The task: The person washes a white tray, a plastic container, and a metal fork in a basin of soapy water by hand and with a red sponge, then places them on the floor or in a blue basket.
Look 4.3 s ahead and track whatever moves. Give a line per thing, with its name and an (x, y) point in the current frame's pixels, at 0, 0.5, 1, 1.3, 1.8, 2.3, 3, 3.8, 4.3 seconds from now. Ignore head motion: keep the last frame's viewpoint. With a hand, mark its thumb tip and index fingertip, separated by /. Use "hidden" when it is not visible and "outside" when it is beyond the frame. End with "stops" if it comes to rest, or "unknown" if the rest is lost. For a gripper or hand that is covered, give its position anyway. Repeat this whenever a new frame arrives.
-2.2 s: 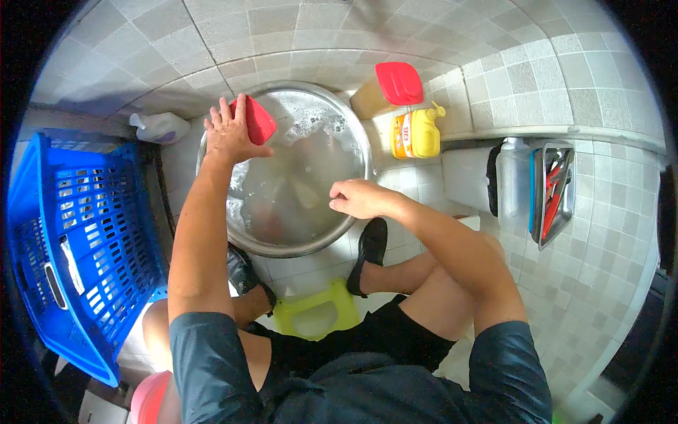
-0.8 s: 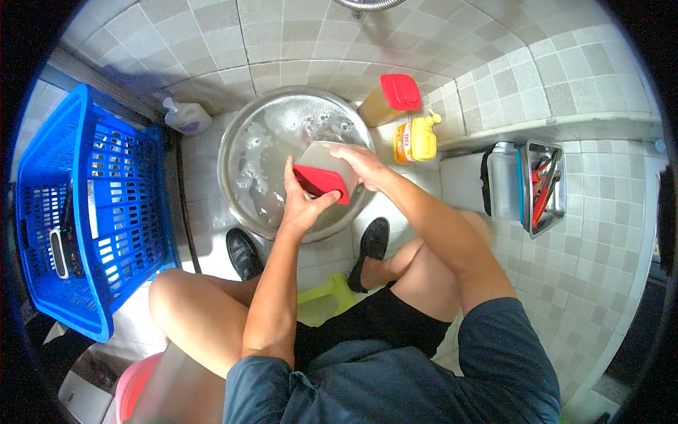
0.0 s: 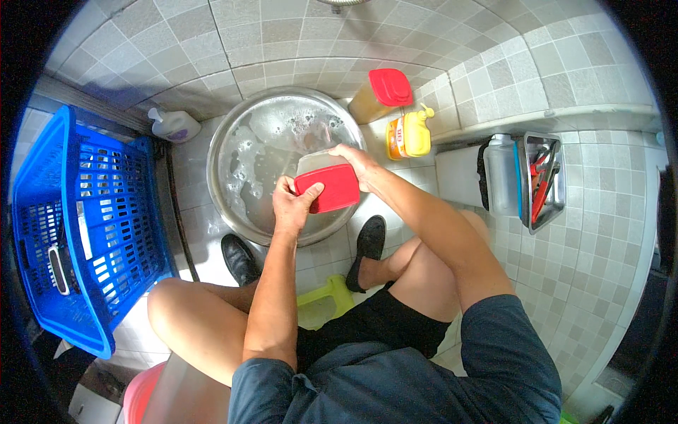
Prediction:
translucent square plastic container: (320, 166) (314, 163) (310, 160) (305, 161) hidden hidden hidden (293, 214) (288, 184)
red plastic lid: (328, 188) (322, 184) (318, 180) (312, 181) (303, 192) (317, 208) (319, 211) (319, 212) (301, 191)
left hand: (320, 183)/(299, 190) (315, 182)/(296, 193) (311, 177)/(294, 189) (302, 180)/(285, 191) (292, 188)/(276, 192) (306, 201)/(291, 196) (308, 204)/(291, 200) (293, 191)/(294, 198) (284, 180)/(294, 181)
right hand: (331, 149)/(324, 159) (326, 147)/(319, 159) (322, 145)/(316, 156) (324, 143)/(314, 156) (313, 178)/(318, 170) (312, 199)/(316, 188) (316, 201)/(317, 190) (319, 206)/(314, 198) (305, 189)/(310, 166)

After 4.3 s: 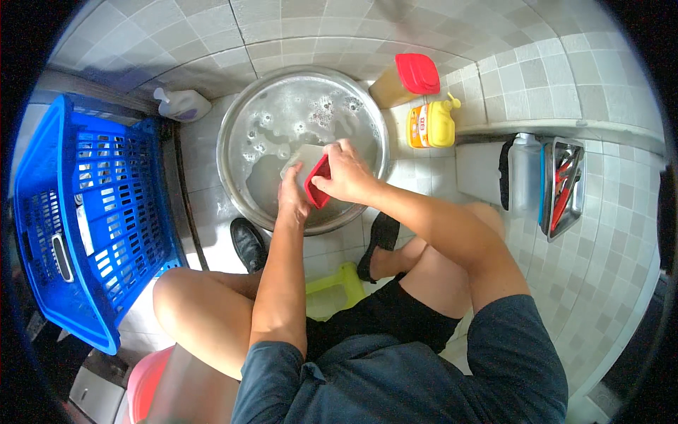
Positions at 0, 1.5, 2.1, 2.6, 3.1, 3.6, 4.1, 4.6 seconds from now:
translucent square plastic container: (302, 170) (288, 161) (277, 169) (290, 174) (292, 174) (282, 178) (264, 175) (254, 176)
red plastic lid: (318, 182) (333, 144) (343, 142) (334, 115) stops
left hand: (297, 164)/(308, 166) (264, 166)/(282, 159) (258, 172)/(278, 163) (260, 175)/(283, 167) (274, 178)/(283, 169) (254, 180)/(279, 172) (239, 183)/(265, 166) (229, 186)/(250, 168)
right hand: (320, 177)/(327, 152) (347, 148)/(349, 148) (359, 152)/(352, 149) (322, 168)/(318, 172) (313, 178)/(309, 179) (324, 168)/(331, 160) (334, 160)/(343, 162) (324, 174)/(329, 172)

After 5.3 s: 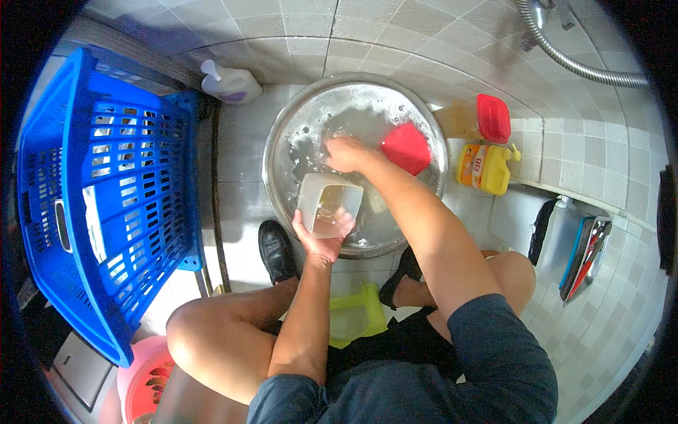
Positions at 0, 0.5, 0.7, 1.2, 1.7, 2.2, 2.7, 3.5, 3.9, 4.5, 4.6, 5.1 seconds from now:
translucent square plastic container: (328, 206) (310, 190) (297, 183) (284, 177) (293, 169) (343, 180) (356, 183) (366, 192) (377, 182) (388, 193) (388, 193) (381, 192)
steel wool scrubber: hidden hidden hidden hidden hidden hidden (403, 181) (408, 193) (367, 203) hidden hidden hidden
left hand: (297, 212)/(331, 201) (281, 200)/(312, 183) (271, 191)/(293, 169) (258, 191)/(278, 166) (266, 181)/(290, 153) (309, 178)/(337, 168) (358, 194)/(353, 169) (354, 210)/(369, 183) (341, 184)/(365, 177) (354, 183)/(372, 184) (355, 184)/(372, 183) (344, 186)/(367, 179)
right hand: (328, 159)/(328, 144) (324, 177)/(317, 162) (322, 195)/(313, 185) (300, 183)/(297, 170) (341, 171)/(339, 170) (407, 167)/(408, 158) (416, 184)/(411, 166) (415, 189)/(412, 179) (361, 208)/(354, 192) (377, 235)/(372, 212) (367, 228)/(362, 212) (363, 211)/(362, 207)

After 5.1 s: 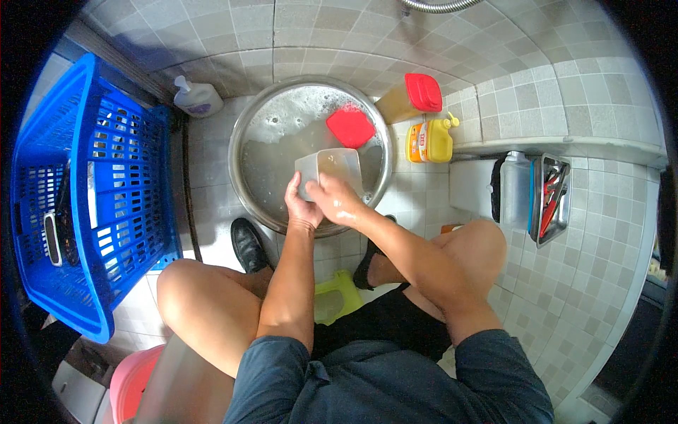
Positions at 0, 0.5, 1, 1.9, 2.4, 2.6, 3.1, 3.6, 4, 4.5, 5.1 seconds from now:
translucent square plastic container: (329, 173) (337, 178) (342, 175) (347, 180) (354, 179) (356, 181) (340, 185) (337, 185) (352, 182) (348, 184) (352, 160)
left hand: (296, 172)/(316, 165) (300, 171)/(331, 169) (304, 164)/(335, 161) (311, 167)/(338, 165) (317, 169)/(345, 172) (322, 168)/(346, 169) (313, 166)/(338, 167) (310, 172)/(330, 169) (320, 170)/(338, 168) (318, 171)/(340, 171) (309, 163)/(333, 154)
right hand: (313, 187)/(314, 186) (334, 213)/(332, 205) (318, 223)/(317, 182) (322, 229)/(326, 200) (328, 216)/(333, 204) (334, 220)/(333, 208) (371, 213)/(363, 198) (348, 223)/(349, 216) (336, 210)/(333, 201) (339, 220)/(338, 217) (332, 179)/(346, 175)

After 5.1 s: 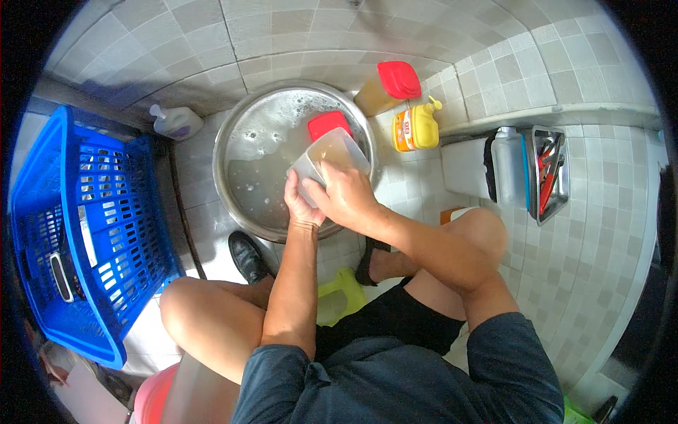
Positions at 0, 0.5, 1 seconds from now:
translucent square plastic container: (331, 161) (312, 177) (315, 181)
left hand: (287, 171)/(311, 157) (273, 176)/(305, 160) (279, 177)/(314, 163)
right hand: (309, 185)/(324, 179) (350, 189)/(341, 177) (351, 202)/(341, 188)

